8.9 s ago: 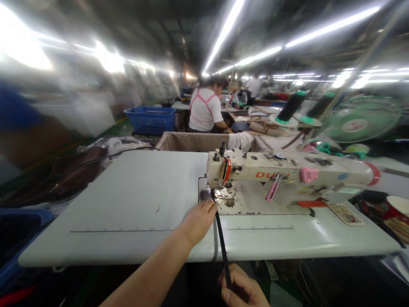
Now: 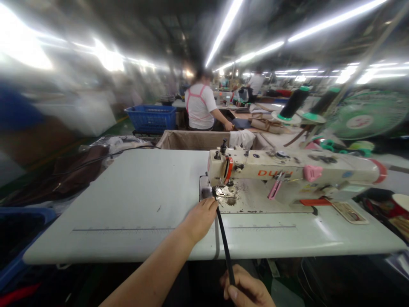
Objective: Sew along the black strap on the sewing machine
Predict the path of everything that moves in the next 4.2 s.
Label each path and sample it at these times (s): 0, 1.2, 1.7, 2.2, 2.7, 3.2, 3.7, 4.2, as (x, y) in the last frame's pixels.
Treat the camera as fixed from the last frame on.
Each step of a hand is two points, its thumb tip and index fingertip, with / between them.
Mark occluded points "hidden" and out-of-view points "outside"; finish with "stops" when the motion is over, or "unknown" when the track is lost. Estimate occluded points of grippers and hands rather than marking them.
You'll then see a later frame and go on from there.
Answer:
right hand: (228, 286)/(224, 299) (227, 276)/(223, 300) (228, 280)/(223, 303) (227, 283)/(222, 303) (225, 264)/(217, 267) (226, 275)/(221, 296) (228, 278)/(223, 302) (227, 280)/outside

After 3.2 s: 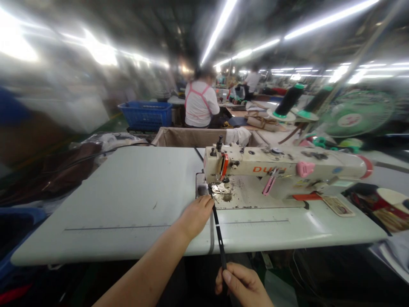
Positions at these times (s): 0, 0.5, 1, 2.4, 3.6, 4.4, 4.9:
right hand: (221, 268)/(216, 289) (223, 271)/(219, 294) (222, 273)/(218, 302) (222, 270)/(219, 292) (222, 276)/(219, 297) (219, 251)/(218, 240) (221, 253)/(218, 272)

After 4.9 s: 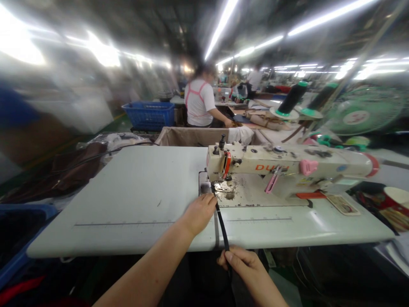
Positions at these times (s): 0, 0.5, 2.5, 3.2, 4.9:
right hand: (224, 249)/(221, 268) (225, 258)/(222, 282) unknown

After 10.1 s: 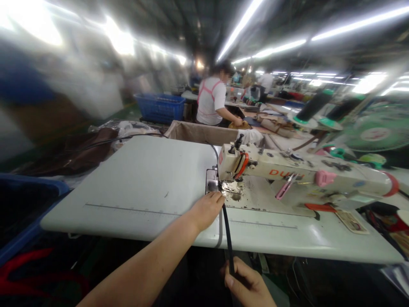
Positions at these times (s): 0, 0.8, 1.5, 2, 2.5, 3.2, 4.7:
right hand: (224, 273)/(224, 283) (230, 260)/(223, 272) (230, 261)/(225, 284) (230, 262)/(225, 287) (226, 255)/(224, 261) (229, 258)/(223, 281) (224, 260)/(220, 269)

